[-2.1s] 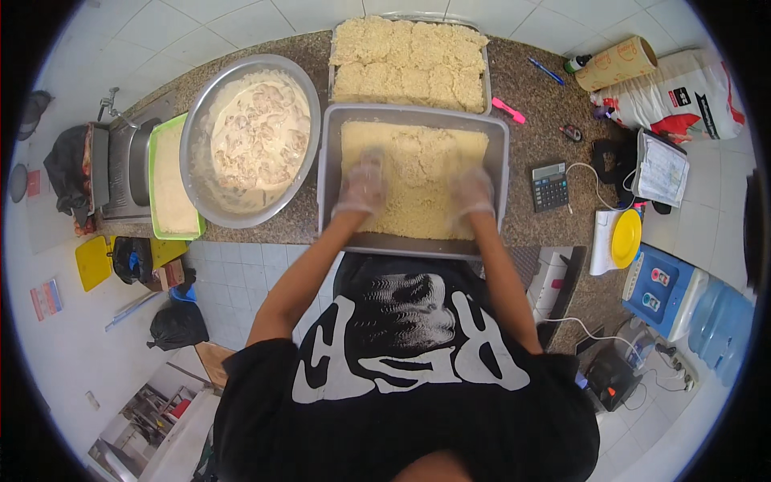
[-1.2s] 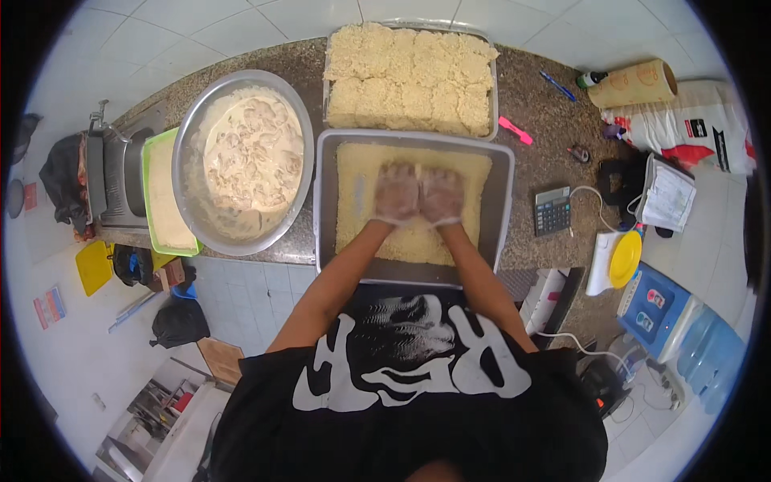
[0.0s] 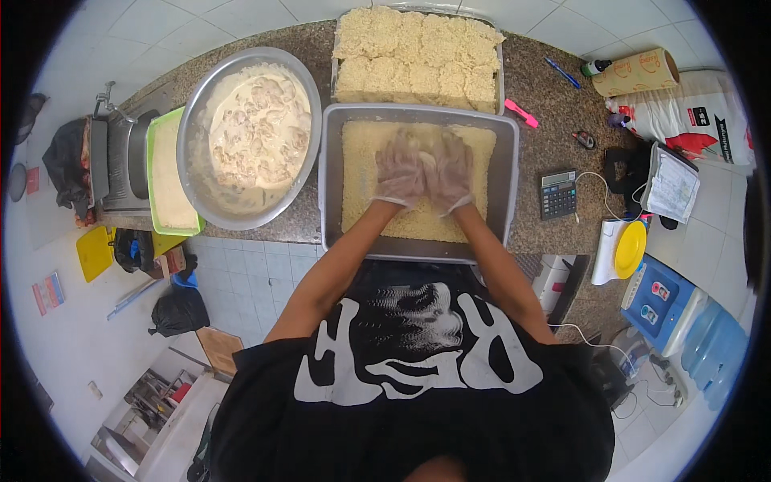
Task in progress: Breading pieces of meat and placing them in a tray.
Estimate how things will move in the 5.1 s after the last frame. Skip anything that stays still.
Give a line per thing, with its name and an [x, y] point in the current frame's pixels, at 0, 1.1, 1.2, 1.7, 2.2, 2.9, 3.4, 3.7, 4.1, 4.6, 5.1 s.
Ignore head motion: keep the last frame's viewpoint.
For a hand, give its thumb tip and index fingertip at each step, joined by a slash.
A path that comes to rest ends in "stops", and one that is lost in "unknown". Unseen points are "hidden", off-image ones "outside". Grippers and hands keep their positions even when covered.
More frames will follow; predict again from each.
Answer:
battered meat piece: [425, 161] [454, 169] [471, 136] [458, 30] [482, 36] stops
left hand: [424, 175]/[418, 145] [398, 190]/[401, 169] [410, 197]/[407, 175] [406, 225]/[397, 212] [416, 203]/[406, 190] [373, 203]/[365, 181] [357, 217]/[348, 203] [338, 210]/[332, 195] [266, 205]/[261, 194] [232, 154]/[230, 148] [231, 148]/[231, 143]
right hand: [424, 163]/[432, 139] [471, 161]/[471, 129] [481, 127]/[482, 93] [456, 28]/[452, 11] [441, 119]/[427, 92] [483, 41]/[481, 39] [478, 28]/[493, 22] [484, 23]/[488, 19] [280, 126]/[279, 114] [276, 134]/[271, 123] [276, 109]/[275, 90]

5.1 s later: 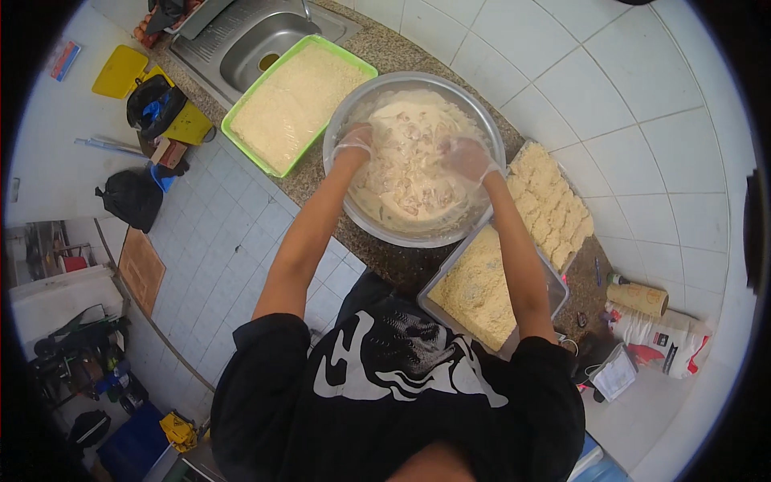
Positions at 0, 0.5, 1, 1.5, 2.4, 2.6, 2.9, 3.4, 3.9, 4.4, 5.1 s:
battered meat piece: hidden [454, 164] [449, 160] [526, 232] [499, 283] [498, 284] [497, 285] [500, 277] [473, 278] [478, 252] [484, 266]
battered meat piece: hidden [370, 146] [363, 142] [457, 211] [491, 267] [491, 267] [486, 269] [492, 259] hidden hidden hidden
left hand: [368, 140]/[369, 135] [380, 131]/[367, 130] [375, 131]/[365, 124] [465, 232]/[457, 211] [467, 303]/[458, 295] [488, 275]/[483, 266] [488, 283]/[498, 268] [487, 283]/[493, 262] [449, 302]/[447, 290] [440, 283]/[445, 271] [445, 273]/[443, 262]
right hand: [445, 159]/[451, 143] [449, 156]/[452, 150] [449, 158]/[456, 153] [526, 243]/[535, 221] [490, 316]/[489, 312] [502, 301]/[505, 295] [483, 283]/[499, 271] [487, 288]/[489, 280] [474, 291]/[471, 286] [468, 247]/[475, 234] [485, 271]/[484, 253]

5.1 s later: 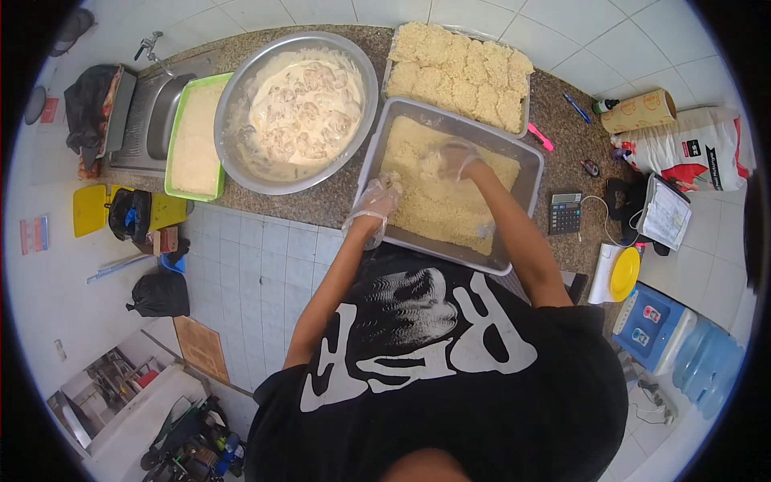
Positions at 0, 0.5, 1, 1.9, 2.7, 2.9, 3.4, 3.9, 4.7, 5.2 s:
battered meat piece: [436, 165] [421, 178] [414, 166] [415, 170] [411, 161] [410, 159] [402, 156] [416, 157] [413, 49] [419, 59]
left hand: [393, 193]/[390, 184] [415, 222]/[411, 223] [388, 204]/[386, 193] [384, 196]/[382, 183] [394, 199]/[388, 188] [387, 192]/[381, 176] [387, 193]/[385, 183] [384, 188]/[376, 166] [387, 198]/[376, 176] [388, 203]/[379, 187]
right hand: [438, 170]/[428, 153] [448, 224]/[447, 219] [406, 158]/[410, 153] [394, 171]/[397, 149] [439, 167]/[443, 166] [402, 150]/[405, 137] [394, 168]/[386, 142] [417, 162]/[413, 150] [414, 61]/[410, 41] [413, 64]/[415, 57]

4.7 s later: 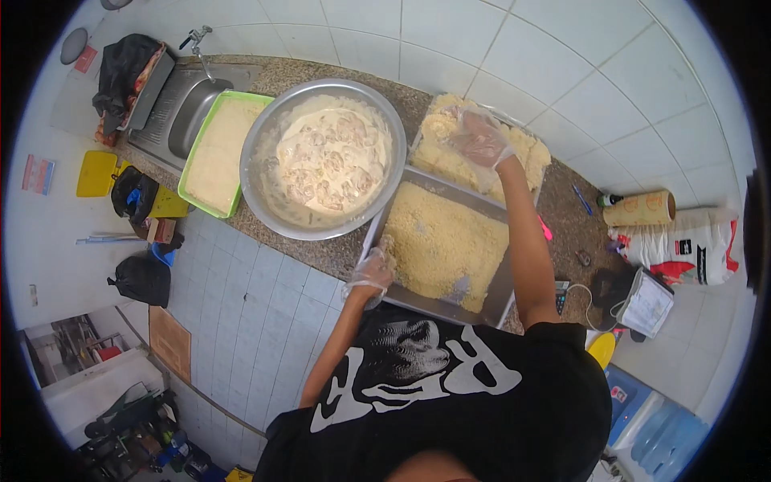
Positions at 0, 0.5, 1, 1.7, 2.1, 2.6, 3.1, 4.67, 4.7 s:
battered meat piece: hidden hidden [453, 237] hidden hidden [429, 246] [439, 262] [454, 248] [454, 252]
left hand: [392, 260]/[386, 237] [392, 264]/[386, 247] [437, 278]/[437, 253] [425, 265]/[413, 255] [437, 251]/[427, 239] [405, 234]/[397, 227] [409, 239]/[400, 229] [400, 252]/[394, 236] [399, 254]/[393, 238]
right hand: [449, 141]/[449, 117] [444, 134]/[447, 127] [454, 232]/[471, 214] [464, 270]/[474, 269] [477, 243]/[483, 241] [420, 237]/[426, 228] [449, 265]/[442, 252] [447, 235]/[451, 224] [451, 241]/[456, 230]

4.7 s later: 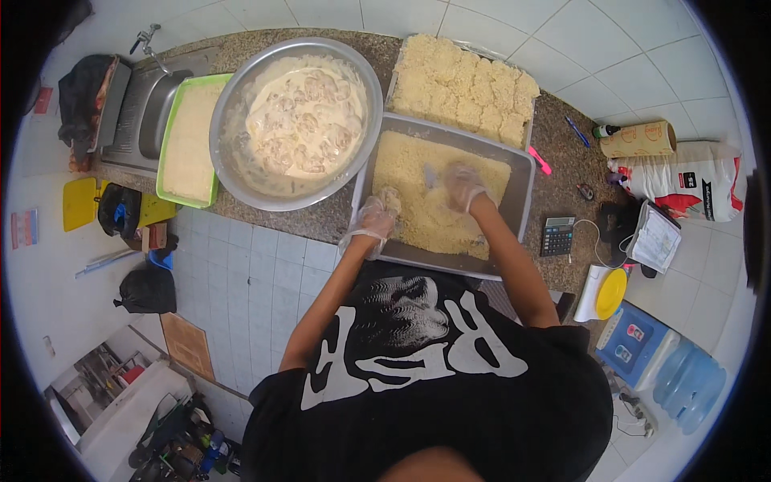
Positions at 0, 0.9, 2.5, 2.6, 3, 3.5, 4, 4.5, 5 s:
battered meat piece: [451, 199] [439, 90] stops
battered meat piece: hidden hidden hidden hidden [325, 110] [326, 111] [374, 135] [459, 196] [459, 196]
battered meat piece: hidden hidden hidden hidden [280, 135] [271, 143] [336, 150] [434, 190] [434, 190]
left hand: [392, 208]/[383, 193] [395, 208]/[388, 201] [428, 130]/[430, 135] [386, 122]/[389, 120] [274, 142]/[276, 137] [270, 145]/[265, 141] [317, 160]/[322, 137] [420, 169]/[423, 153] [415, 219]/[411, 218]
right hand: [445, 187]/[449, 175] [442, 78]/[427, 66] [453, 169]/[450, 163] [442, 146]/[449, 140] [322, 116]/[325, 111] [321, 109]/[333, 101] [404, 139]/[408, 116] [484, 183]/[486, 176] [462, 240]/[467, 230]

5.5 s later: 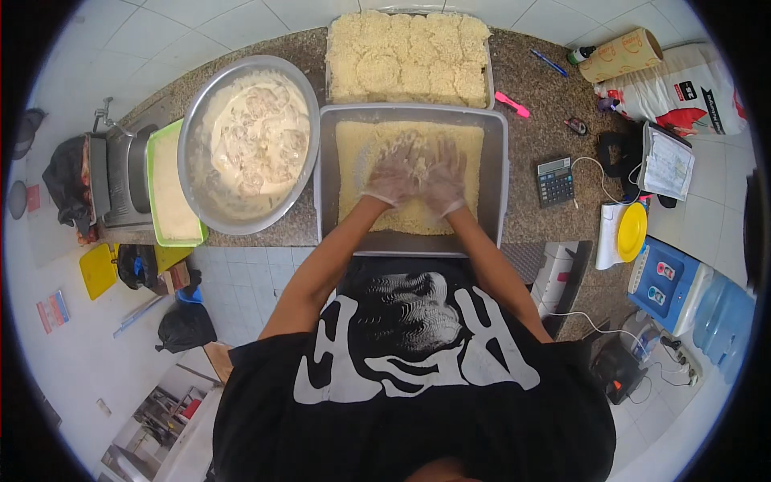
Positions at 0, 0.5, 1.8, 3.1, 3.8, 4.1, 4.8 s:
battered meat piece: [434, 163] hidden [387, 149] [393, 166] [369, 153] [395, 152] [392, 103]
left hand: [416, 176]/[419, 152] [393, 225]/[386, 211] [357, 196]/[355, 181] [350, 192]/[342, 182] stops
right hand: [416, 175]/[425, 145] [439, 236]/[443, 219] [384, 162]/[374, 142] [379, 163]/[380, 150] [349, 164]/[346, 139] [388, 159]/[384, 142] [406, 110]/[393, 70]

